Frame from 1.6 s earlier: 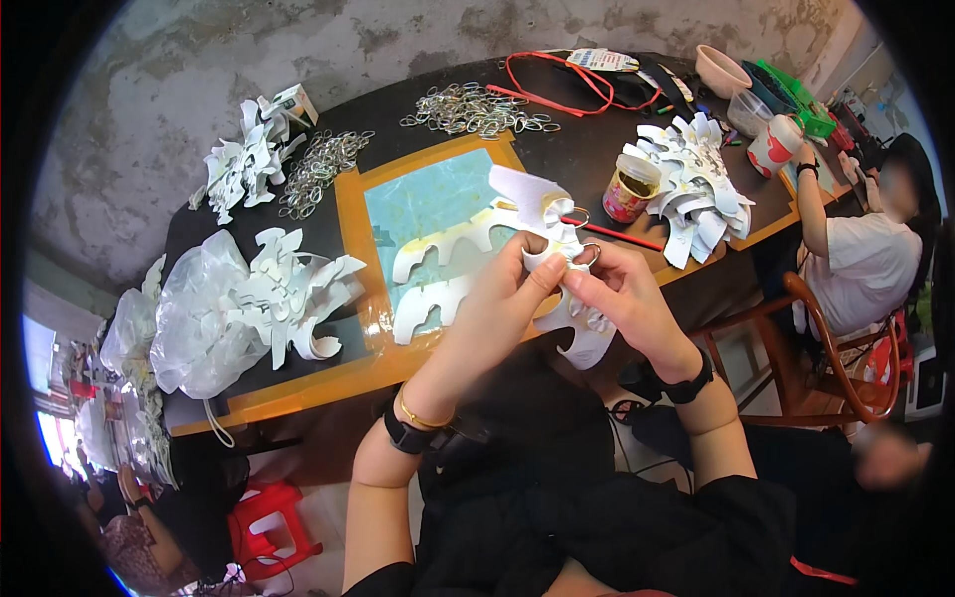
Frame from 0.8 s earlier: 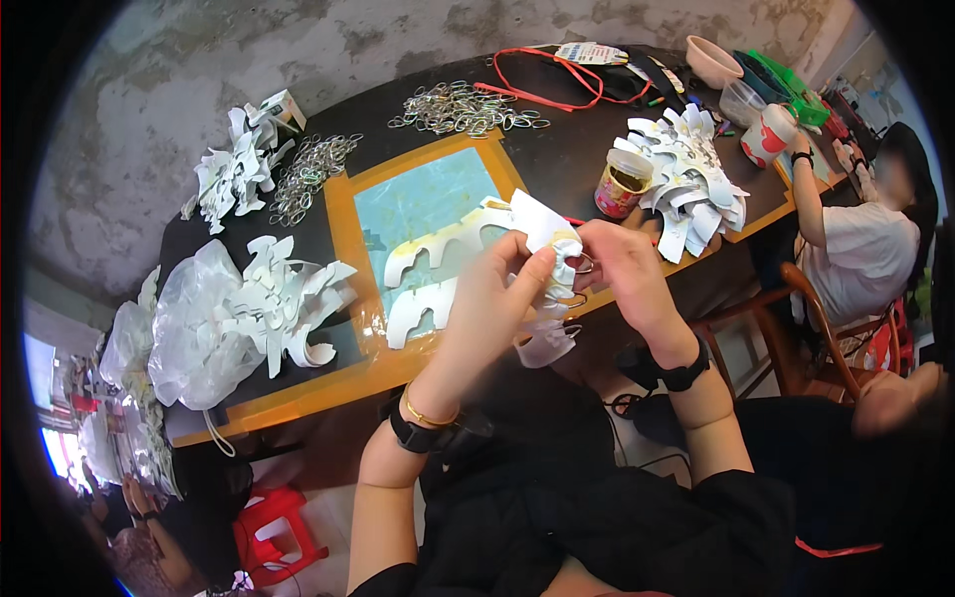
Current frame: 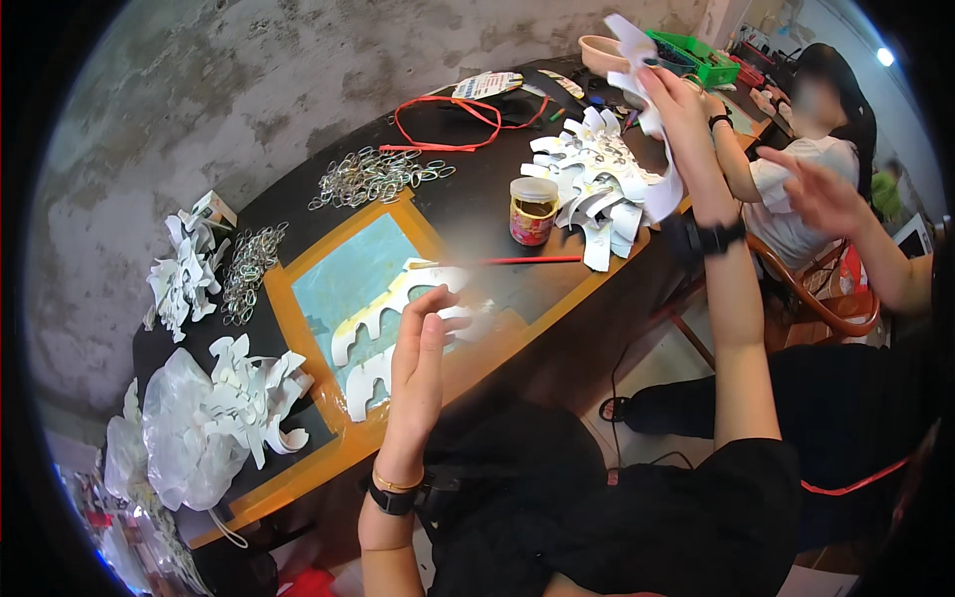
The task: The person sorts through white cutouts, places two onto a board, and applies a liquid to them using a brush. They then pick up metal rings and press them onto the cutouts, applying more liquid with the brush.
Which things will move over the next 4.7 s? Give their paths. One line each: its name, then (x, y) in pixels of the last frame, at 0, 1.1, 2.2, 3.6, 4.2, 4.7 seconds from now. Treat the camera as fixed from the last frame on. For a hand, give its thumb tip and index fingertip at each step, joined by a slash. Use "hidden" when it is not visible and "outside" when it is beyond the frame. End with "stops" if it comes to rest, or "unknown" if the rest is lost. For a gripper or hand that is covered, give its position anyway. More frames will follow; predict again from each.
red-handled brush: (495, 261) (485, 265) (483, 282) (471, 286) (514, 262) (632, 212)
left hand: (429, 312)/(445, 288) (494, 285)/(478, 256) (477, 309)/(447, 282) stops
right hand: (643, 74)/(630, 81) (539, 261)/(522, 253) (519, 279)/(508, 270) (503, 283)/(492, 280) (556, 257)/(540, 257) (668, 201)/(652, 215)

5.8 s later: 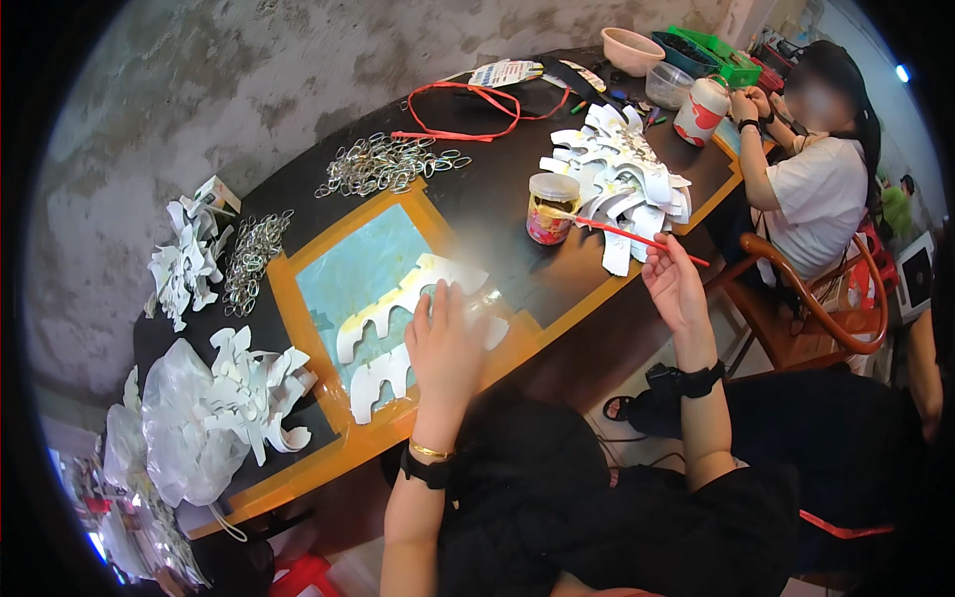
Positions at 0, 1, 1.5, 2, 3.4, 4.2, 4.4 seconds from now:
red-handled brush: (622, 234) (654, 233) (535, 283) (511, 288) (467, 315) (455, 324) (448, 317)
left hand: (480, 320)/(453, 288) (465, 340)/(445, 299) (462, 336)/(435, 308) (472, 342)/(435, 307) (456, 348)/(407, 321) (427, 358)/(389, 328) unknown
right hand: (674, 237)/(657, 236) (725, 271)/(709, 257) (569, 287)/(551, 283) (528, 287)/(516, 288) (485, 317)/(477, 321) (471, 324)/(464, 329) (465, 314)/(457, 318)

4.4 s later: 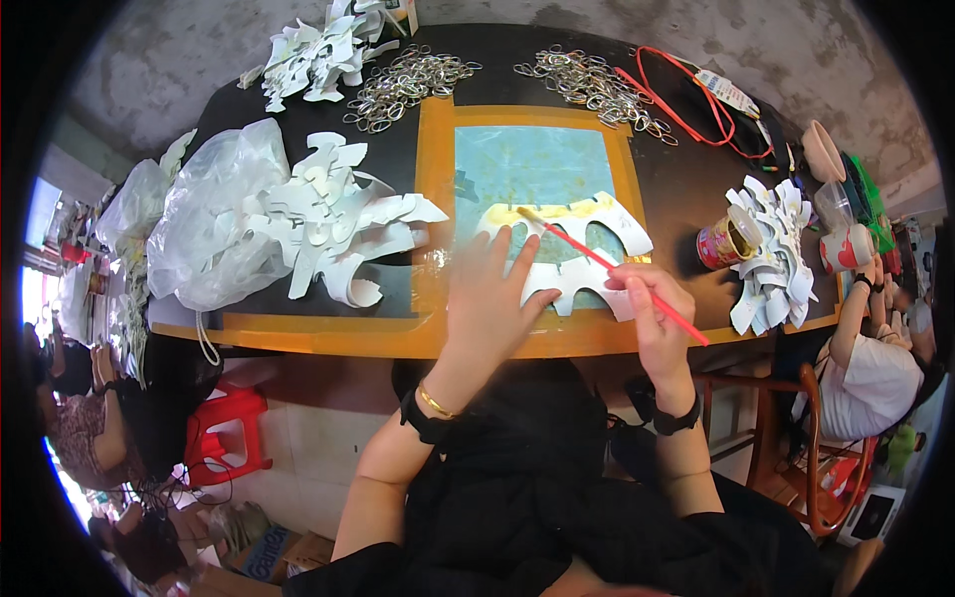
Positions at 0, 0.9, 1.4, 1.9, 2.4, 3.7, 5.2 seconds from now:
red-handled brush: (612, 270) (627, 277) (653, 275) (652, 277) (648, 280) (618, 277) (614, 271)
right hand: (632, 280)/(617, 276) (641, 292)/(633, 288) (667, 288)/(654, 283) (659, 298)/(651, 284) (663, 295)/(649, 287) (633, 290)/(616, 283) (622, 280)/(609, 273)

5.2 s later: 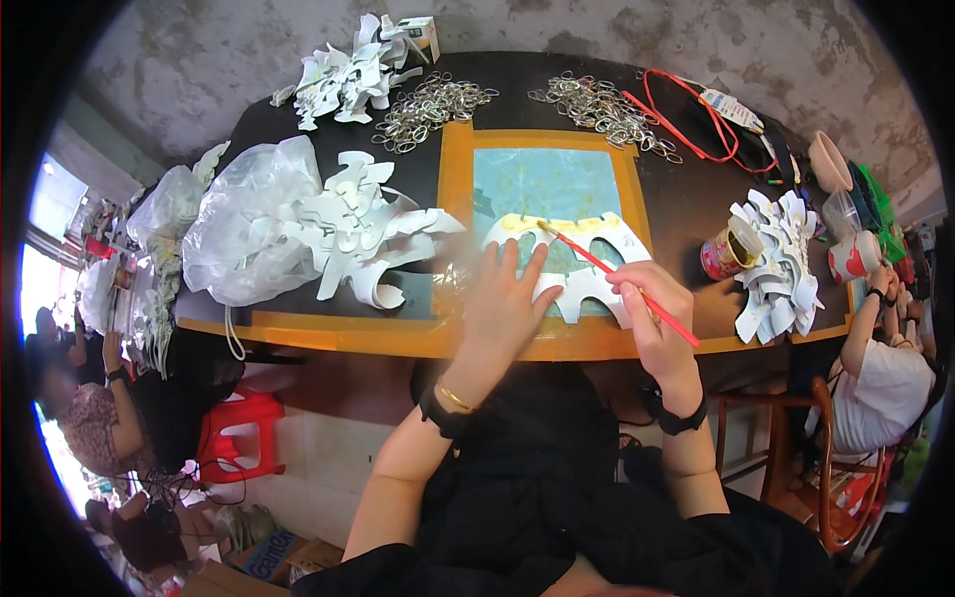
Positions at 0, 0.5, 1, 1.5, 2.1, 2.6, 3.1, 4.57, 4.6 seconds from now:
red-handled brush: (616, 278) (604, 274) (718, 275) (674, 258) (678, 257) (675, 260) (694, 255) (798, 320) (798, 319)
oval metal ring: hidden hidden hidden hidden hidden (596, 149) (590, 256) hidden hidden
left hand: (556, 289)/(541, 247) (554, 289)/(543, 248) (549, 294)/(539, 254) (570, 133)/(567, 125) (589, 123)/(585, 109) (597, 140)/(593, 140) (589, 246)/(589, 240) (597, 284)/(615, 260) (597, 285)/(617, 260)
right hand: (624, 286)/(612, 280) (619, 285)/(605, 281) (755, 312)/(740, 294) (661, 304)/(665, 290) (667, 300)/(663, 298) (664, 300)/(660, 295) (686, 282)/(691, 263) (828, 343)/(811, 330) (829, 347)/(812, 332)

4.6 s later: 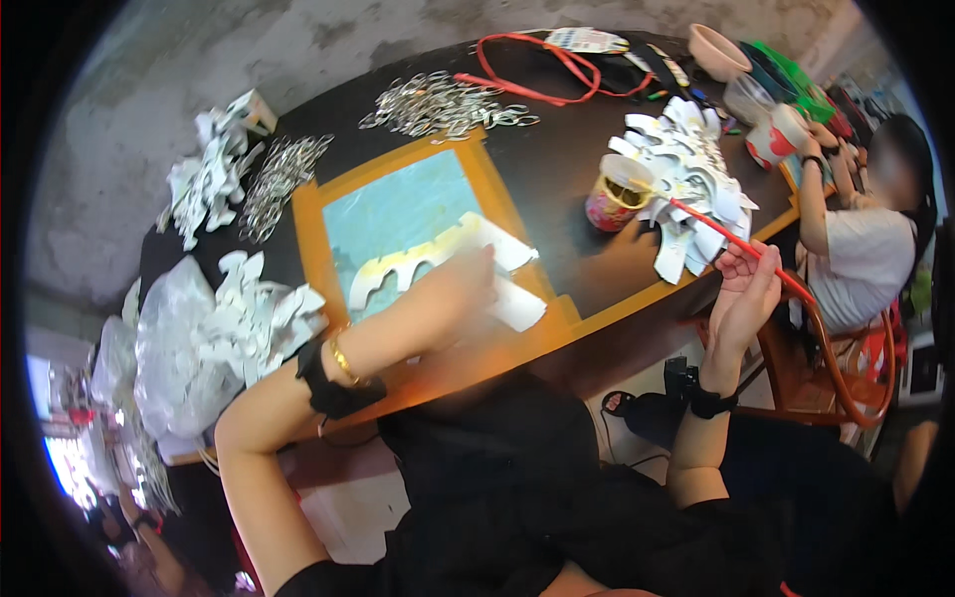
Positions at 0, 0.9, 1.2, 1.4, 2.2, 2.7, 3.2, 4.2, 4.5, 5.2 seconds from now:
red-handled brush: (727, 236) (586, 243) (585, 242) (573, 244) (569, 240) (571, 243) (578, 253) (551, 268) (559, 268) (569, 226)
oval metal ring: hidden (490, 303) (491, 303) (490, 304) (489, 304) (491, 304) (491, 304) (490, 303) (490, 304) (471, 258)
left hand: (483, 292)/(496, 257) (488, 296)/(494, 252) (489, 298)/(492, 253) (487, 297)/(490, 253) (489, 298)/(494, 251) (489, 298)/(492, 251) (488, 298)/(493, 252) (490, 299)/(493, 253) (490, 298)/(492, 255) (476, 252)/(470, 242)
right hand: (776, 253)/(750, 244) (594, 238)/(577, 243) (593, 236)/(573, 241) (587, 235)/(567, 241) (579, 234)/(560, 238) (581, 237)/(563, 240) (583, 251)/(568, 248) (558, 275)/(541, 270) (566, 273)/(550, 272) (538, 269)/(523, 250)

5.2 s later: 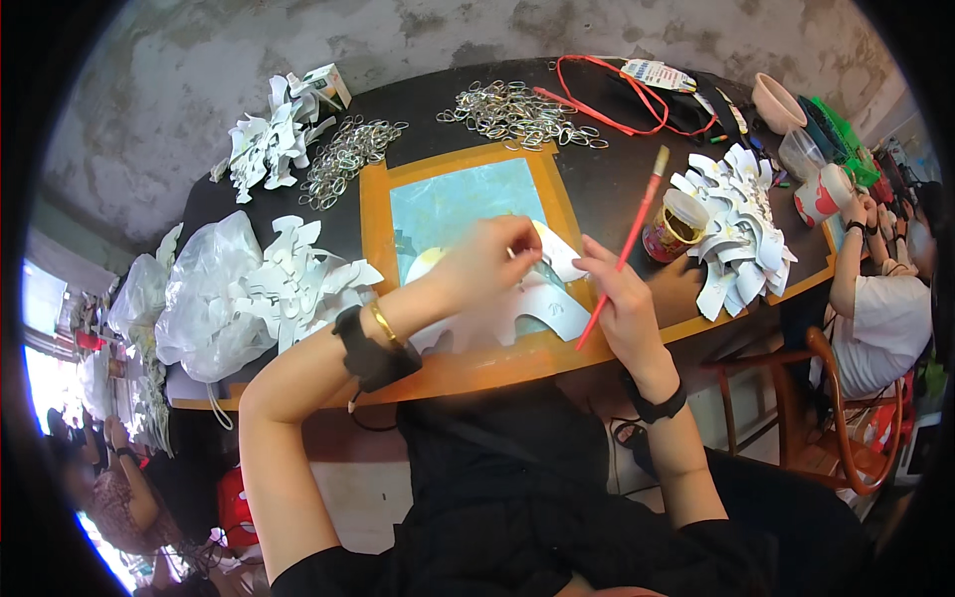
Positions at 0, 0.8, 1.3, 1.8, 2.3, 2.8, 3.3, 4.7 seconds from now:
red-handled brush: (627, 249) (585, 254) (586, 254) (587, 253) (585, 253) (584, 254) (588, 254) hidden
oval metal ring: (534, 263) (521, 228) stops
left hand: (536, 259)/(531, 248) (518, 224)/(512, 221) (513, 230)/(523, 220) (511, 234)/(521, 228) (507, 212)/(518, 201) (506, 154)/(505, 150) (492, 217)/(491, 215) (492, 247)/(492, 228)
right hand: (591, 285)/(581, 265) (562, 306)/(556, 285) unknown

